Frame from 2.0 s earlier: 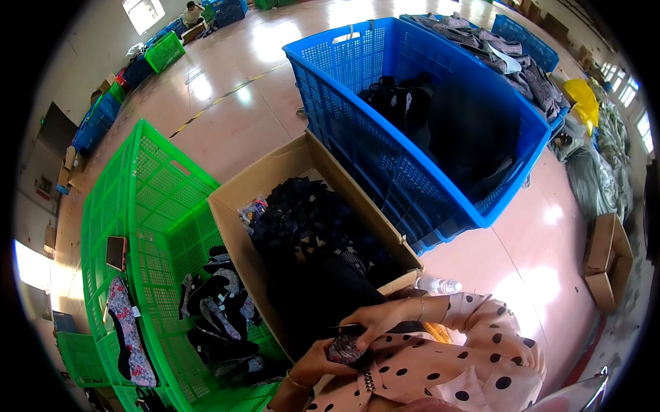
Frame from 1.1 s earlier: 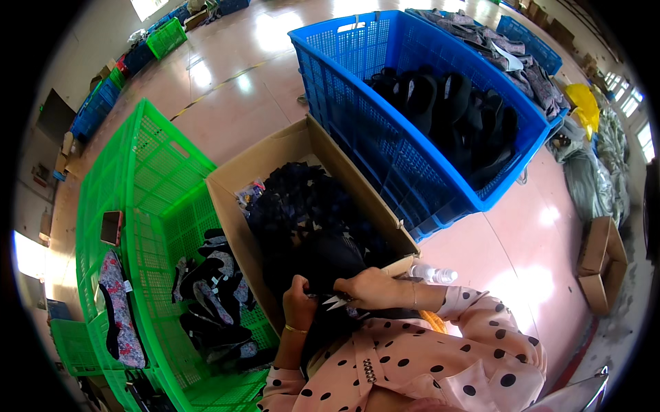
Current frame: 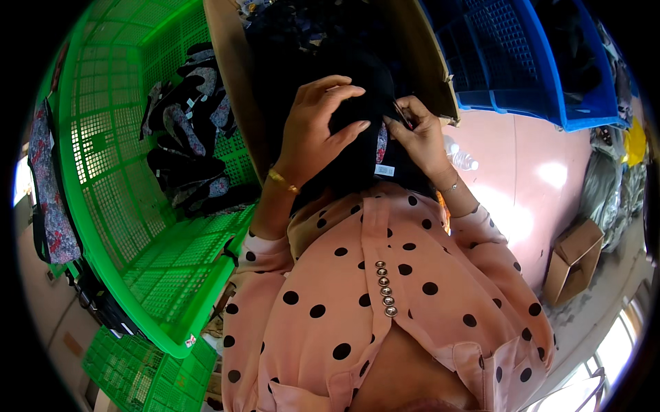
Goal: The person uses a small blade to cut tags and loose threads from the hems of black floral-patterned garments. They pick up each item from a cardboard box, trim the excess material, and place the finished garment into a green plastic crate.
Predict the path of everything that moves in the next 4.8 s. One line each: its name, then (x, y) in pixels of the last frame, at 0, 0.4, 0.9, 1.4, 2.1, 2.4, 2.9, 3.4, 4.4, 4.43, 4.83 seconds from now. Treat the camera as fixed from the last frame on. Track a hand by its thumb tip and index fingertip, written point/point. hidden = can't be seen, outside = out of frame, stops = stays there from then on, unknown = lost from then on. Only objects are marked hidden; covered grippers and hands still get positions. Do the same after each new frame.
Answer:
small metal thread snips: (403, 116) (405, 111) (405, 99) (409, 86) (411, 153) (393, 156) (397, 170) (391, 197) (351, 76) (350, 76) (380, 141)
black and floral fabric shoe upper: (359, 139) (361, 135) (361, 131) (357, 128) (346, 121) (336, 126) (373, 171) (377, 206) (344, 96) (344, 96) (356, 128)
left hand: (356, 120)/(360, 94) (371, 106)/(367, 100) (343, 74)/(348, 72) (354, 133)/(337, 104) (374, 160)/(359, 130) (390, 182)/(361, 136) (380, 213)/(365, 185) (380, 233)/(382, 211) (342, 94)/(338, 80) (341, 90)/(336, 76) (346, 117)/(344, 106)
right hand: (385, 122)/(392, 112) (401, 120)/(413, 111) (404, 103)/(411, 112) (389, 101)/(383, 93) (393, 160)/(398, 130) (379, 160)/(385, 137) (387, 176)/(384, 148) (388, 234)/(387, 213) (351, 92)/(359, 92) (348, 88)/(358, 88) (386, 159)/(380, 116)

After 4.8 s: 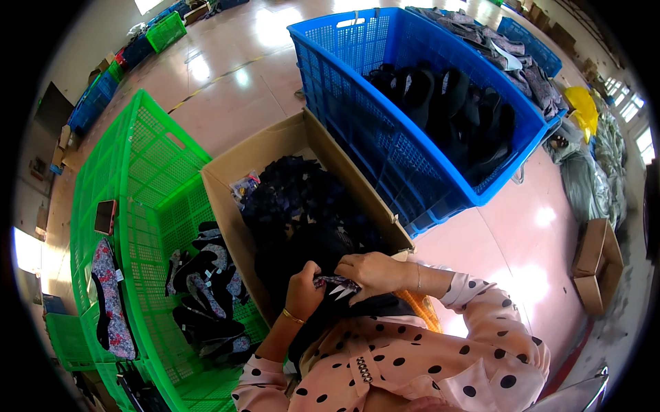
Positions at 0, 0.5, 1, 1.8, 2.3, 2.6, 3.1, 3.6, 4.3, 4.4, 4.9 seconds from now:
small metal thread snips: (345, 289) (344, 269) (341, 263) (421, 153) (334, 240) (336, 239) (356, 245) (383, 276) (386, 289) stops
black and floral fabric shoe upper: (329, 285) (329, 276) (323, 272) hidden hidden hidden hidden hidden hidden hidden hidden
black and floral fabric shoe upper: hidden hidden hidden (237, 277) (240, 275) (227, 286) (313, 283) (346, 311) (354, 315) (355, 315) (349, 320)
left hand: (322, 279)/(318, 272) (327, 289)/(319, 264) (323, 276)/(311, 257) (239, 286)/(234, 284) (253, 282)/(249, 278) (236, 301)/(233, 296) (318, 319)/(320, 310) (337, 303)/(330, 287) (350, 310)/(347, 299) (351, 311)/(349, 300) (343, 304)/(343, 301)
right hand: (354, 300)/(341, 273) (345, 281)/(346, 262) (342, 268)/(344, 257) (427, 155)/(409, 170) (332, 246)/(334, 249) (324, 249)/(326, 253) (347, 262)/(355, 261) (376, 289)/(367, 280) (375, 302)/(370, 294) stops

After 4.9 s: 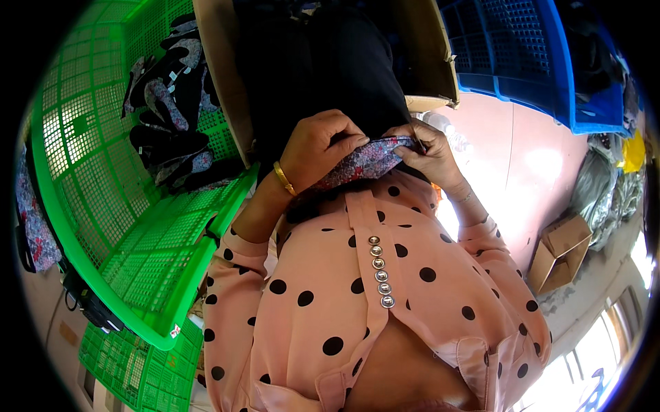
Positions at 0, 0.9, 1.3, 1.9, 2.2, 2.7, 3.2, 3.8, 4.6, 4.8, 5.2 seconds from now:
small metal thread snips: (418, 143) (418, 144) (415, 142) (386, 128) (381, 122) (418, 136) (402, 85) (462, 94) (433, 89) (442, 90) (399, 118)
black and floral fabric shoe upper: (357, 165) (353, 162) (366, 158) (364, 155) (366, 153) (377, 144) (330, 100) (313, 124) (353, 117) (333, 135) (334, 133)
left hand: (358, 140)/(359, 135) (351, 113)/(356, 105) (366, 146)/(362, 130) (355, 121)/(352, 118) (352, 117)/(347, 117) (382, 166)/(384, 104) (300, 58)/(304, 33) (252, 167)/(231, 147) (380, 115)/(391, 98) (391, 101)/(380, 91) (396, 97)/(388, 94)
right hand: (394, 150)/(390, 136) (394, 149)/(389, 134) (392, 148)/(391, 134) (384, 142)/(410, 132) (377, 131)/(403, 123) (393, 146)/(397, 136) (371, 91)/(374, 72) (473, 103)/(447, 110) (419, 100)/(418, 120) (449, 97)/(426, 107) (396, 125)/(402, 128)

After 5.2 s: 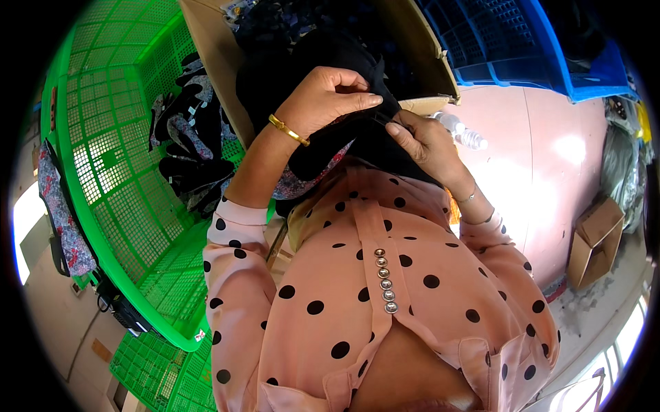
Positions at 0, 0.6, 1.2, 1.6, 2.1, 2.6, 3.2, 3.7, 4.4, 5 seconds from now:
small metal thread snips: (390, 123) (396, 89) (386, 89) (381, 119) (401, 96) (372, 159) (339, 186) (338, 166) (334, 107) (353, 124)
black and floral fabric shoe upper: (330, 146) (327, 142) (315, 133) (348, 157) (363, 151) (375, 202) (337, 213) (322, 187) (329, 124) (327, 134)
left hand: (378, 103)/(372, 101) (343, 62)/(338, 56) (351, 126)/(349, 113) (351, 126)/(357, 112) (357, 142)/(365, 129) (348, 187)/(356, 171) (342, 256)/(350, 205) (332, 228)/(334, 189) (321, 107)/(314, 93) (305, 98)/(304, 89)
right hand: (386, 129)/(397, 132) (405, 93)/(400, 120) (384, 98)/(385, 104) (372, 132)/(398, 111) (403, 107)/(413, 119) (379, 194)/(353, 177) (339, 218)/(339, 196) (345, 211)/(340, 186) (344, 113)/(357, 98) (347, 123)/(356, 111)

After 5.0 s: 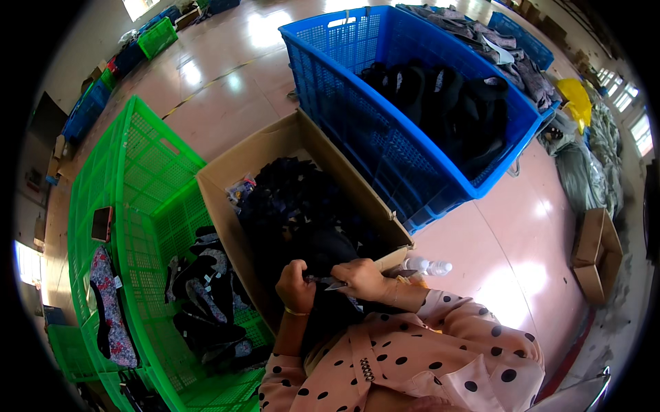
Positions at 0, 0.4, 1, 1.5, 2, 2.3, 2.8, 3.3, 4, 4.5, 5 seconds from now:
small metal thread snips: (339, 286) (353, 271) (360, 262) (362, 268) (350, 256) (349, 258) (352, 276) (374, 252) (336, 267) (369, 245) (364, 301)
black and floral fabric shoe upper: (324, 297) (338, 299) (332, 293) (335, 292) (329, 292) (331, 292) (313, 291) (311, 292) (321, 288) (310, 288) (310, 281)
left hand: (305, 274)/(304, 268) (321, 289)/(318, 284) (313, 283)/(310, 277) (336, 274)/(333, 272) (304, 262)/(301, 258) (320, 284)/(306, 266) (284, 272)/(282, 268) (276, 275)/(275, 275) (314, 283)/(311, 284) (289, 279)/(286, 272) (287, 271)/(288, 266)
right hand: (335, 287)/(340, 278) (347, 279)/(357, 272) (358, 270)/(365, 261) (359, 279)/(372, 265) (348, 269)/(364, 259) (336, 271)/(342, 256) (341, 288)/(344, 267) (361, 258)/(363, 252) (321, 275)/(326, 262) (356, 260)/(358, 265) (358, 307)/(354, 281)

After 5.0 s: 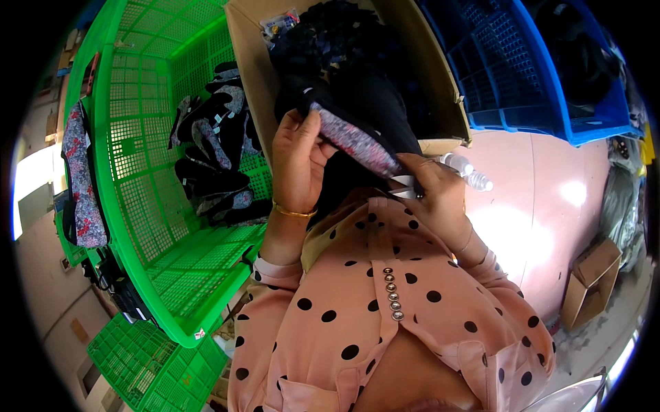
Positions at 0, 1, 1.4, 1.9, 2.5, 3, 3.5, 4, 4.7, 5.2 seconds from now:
small metal thread snips: (406, 186) (404, 200) (410, 210) (404, 146) (392, 172) (396, 146) (391, 119) (389, 81) (370, 77) (382, 76)
black and floral fabric shoe upper: (345, 136) (397, 204) (390, 220) (383, 172) (374, 169) (369, 155) (362, 127) (372, 123) hidden hidden
left hand: (317, 115)/(320, 107) (404, 232)/(400, 208) (388, 242)/(389, 228) (376, 183)/(377, 169) (362, 156)/(359, 146) (361, 177)/(359, 137) (353, 132)/(350, 108) (337, 102)/(331, 91) (286, 162)/(278, 161) (286, 169)/(277, 171)
right hand: (395, 192)/(404, 156) (395, 205)/(389, 173) (394, 241)/(397, 223) (386, 173)/(390, 174) (395, 193)/(390, 156) (386, 164)/(400, 143) (387, 128)/(391, 117) (390, 89)/(401, 91) (368, 84)/(372, 90) (373, 85)/(379, 90)

